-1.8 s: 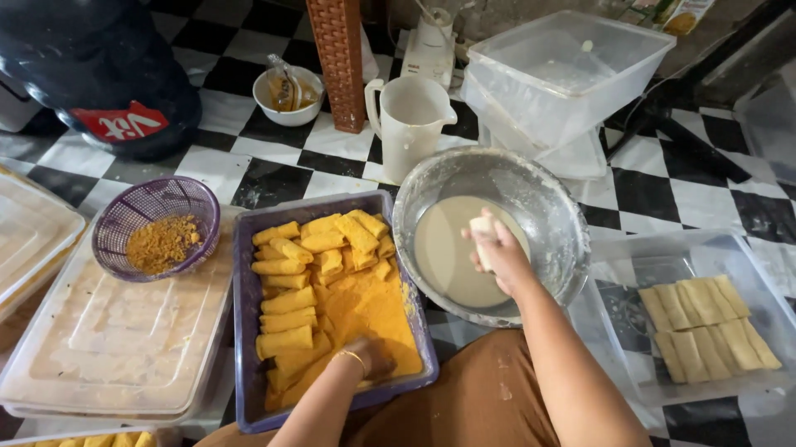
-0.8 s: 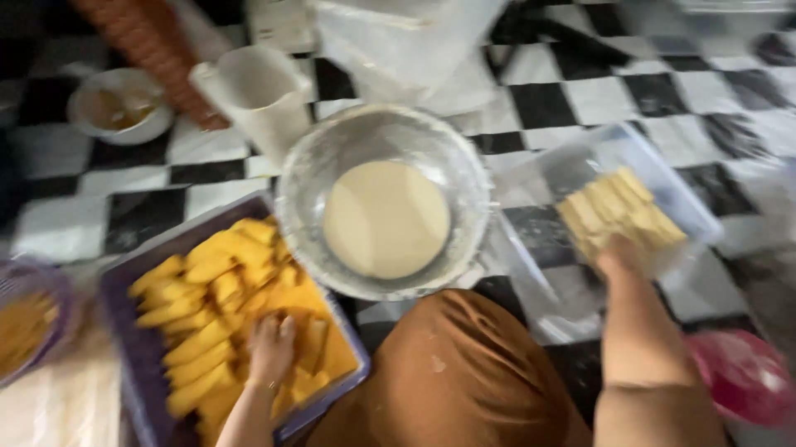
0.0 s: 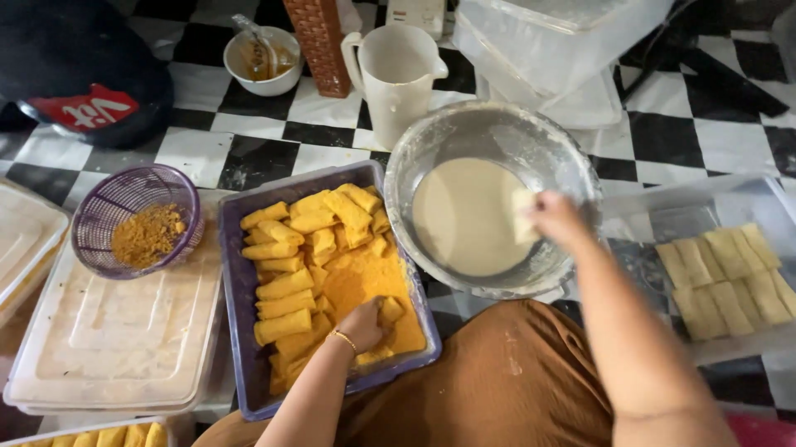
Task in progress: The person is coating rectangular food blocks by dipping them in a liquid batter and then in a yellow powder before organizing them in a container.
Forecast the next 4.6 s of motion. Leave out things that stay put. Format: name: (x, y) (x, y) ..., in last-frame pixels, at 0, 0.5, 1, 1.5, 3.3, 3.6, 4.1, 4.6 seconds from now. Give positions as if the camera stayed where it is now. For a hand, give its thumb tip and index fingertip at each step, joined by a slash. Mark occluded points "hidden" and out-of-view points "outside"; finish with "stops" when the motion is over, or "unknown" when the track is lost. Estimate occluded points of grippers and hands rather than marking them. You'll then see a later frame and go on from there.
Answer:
rectangular food roll: (388, 310) (335, 286) (269, 284) stops
rectangular food roll: (525, 216) (475, 225) (489, 217) (385, 317) (291, 303) (269, 322) stops
rectangular food roll: hidden hidden hidden hidden (624, 205) (495, 221) (476, 210) (448, 206)
left hand: (389, 335)/(385, 305) (344, 311)/(341, 277) (375, 308)/(373, 284) (364, 277)/(370, 295) (307, 332)/(305, 321) (376, 311)/(364, 291) (390, 327)/(377, 287) (378, 327)/(377, 321)
right hand: (528, 216)/(533, 208) (475, 215)/(479, 211) (491, 193)/(487, 197) (384, 302)/(387, 302) (629, 208)/(623, 195) (491, 214)/(496, 214) (459, 201)/(450, 198) (436, 228)/(434, 183)

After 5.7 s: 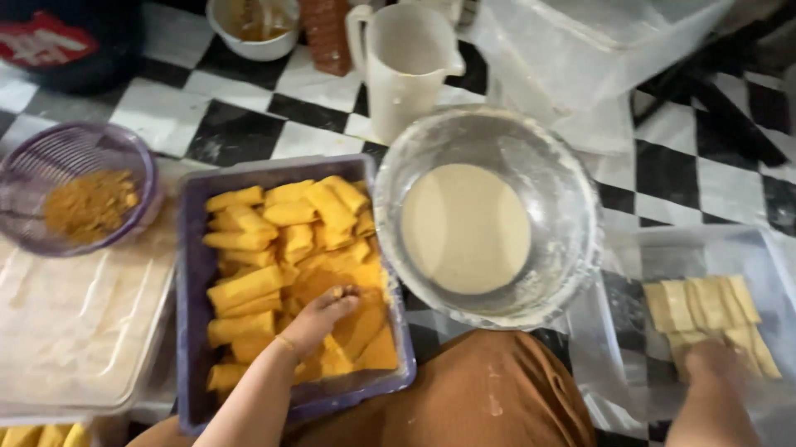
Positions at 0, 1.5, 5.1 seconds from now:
left hand: (351, 307)/(352, 299) (350, 308)/(343, 267) (354, 320)/(362, 308)
right hand: (696, 342)/(709, 345) (467, 208)/(461, 211) (473, 270)/(467, 264)

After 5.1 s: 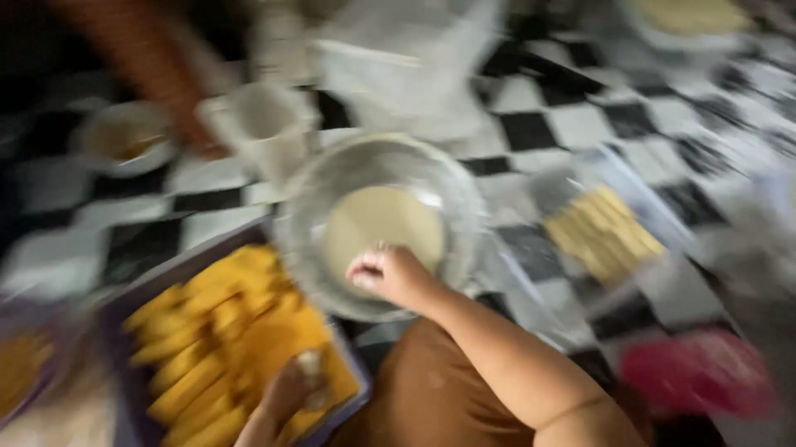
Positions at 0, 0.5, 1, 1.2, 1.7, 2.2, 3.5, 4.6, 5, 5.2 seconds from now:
rectangular food roll: (311, 376) (283, 384) (302, 404) (320, 371) (188, 391) (173, 416) stops
rectangular food roll: hidden hidden hidden (466, 199) (397, 243) (381, 238) (303, 367) (143, 355) (139, 364) (150, 371)
rectangular food roll: hidden hidden hidden hidden hidden hidden hidden (392, 244) (375, 234) (376, 234)
left hand: (314, 373)/(317, 359) (268, 360)/(253, 355) (318, 378)/(300, 366) (327, 401)/(315, 366) (199, 419)/(183, 385) (282, 363)/(271, 349) (278, 343)/(283, 343) (155, 382)/(121, 362) (193, 364)/(173, 338) (318, 378)/(303, 352)
right hand: (365, 279)/(358, 276) (603, 235)/(616, 233) unknown

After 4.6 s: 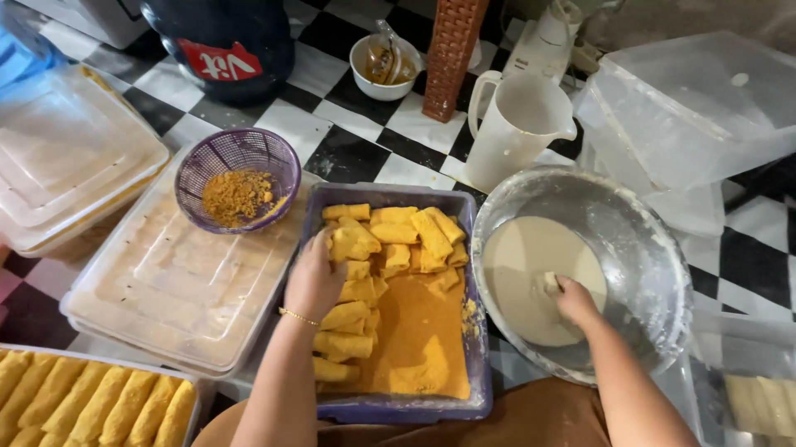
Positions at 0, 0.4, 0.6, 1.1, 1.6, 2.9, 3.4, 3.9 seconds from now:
rectangular food roll: (549, 293) (562, 280) (577, 284) (429, 351) (429, 351) (332, 377) (303, 432) (303, 432)
rectangular food roll: hidden hidden hidden hidden hidden (550, 290) (580, 296) (590, 292)
left hand: (349, 266)/(337, 234) (371, 272)/(373, 243) (438, 358)/(434, 326) (425, 313)/(433, 339) (428, 309)/(408, 299) (362, 390)/(353, 365) (436, 417)/(407, 386) (413, 382)/(383, 374)
right hand: (553, 287)/(553, 278) (564, 267)/(554, 263) (574, 265)/(575, 247) (459, 337)/(457, 339) (745, 405)/(754, 399) (553, 288)/(553, 279) (593, 263)/(586, 273) (578, 298)/(588, 279)

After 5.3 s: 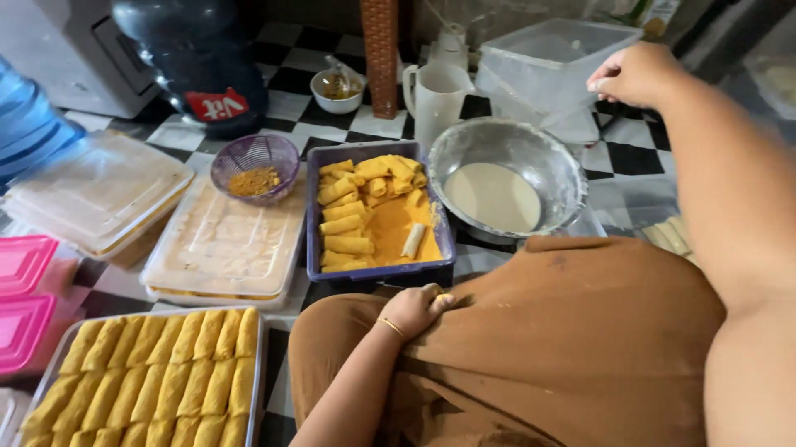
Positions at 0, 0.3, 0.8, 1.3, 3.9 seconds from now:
rectangular food roll: (412, 241) (412, 241) (412, 241) (412, 241) (414, 225)
right hand: (598, 89)/(595, 87) (555, 84)/(558, 81) (499, 183)/(501, 172) (500, 173)/(500, 164) (632, 157)/(626, 156)

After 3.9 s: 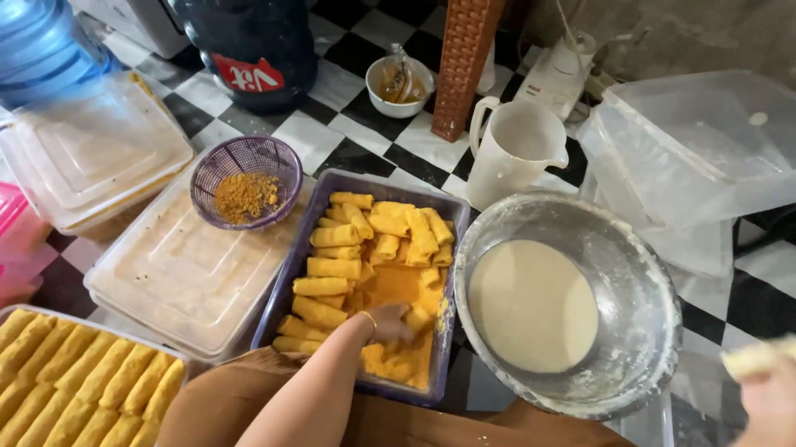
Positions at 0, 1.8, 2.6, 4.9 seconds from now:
rectangular food roll: (417, 318) (397, 199) stops
rectangular food roll: (759, 359) (399, 338) (396, 341) (359, 201)
left hand: (417, 347)/(410, 322) (395, 344)/(387, 338) (408, 333)/(393, 323) (388, 340)/(382, 342)
right hand: (760, 324)/(750, 316) (487, 301)/(486, 296) outside (559, 300)/(554, 291)

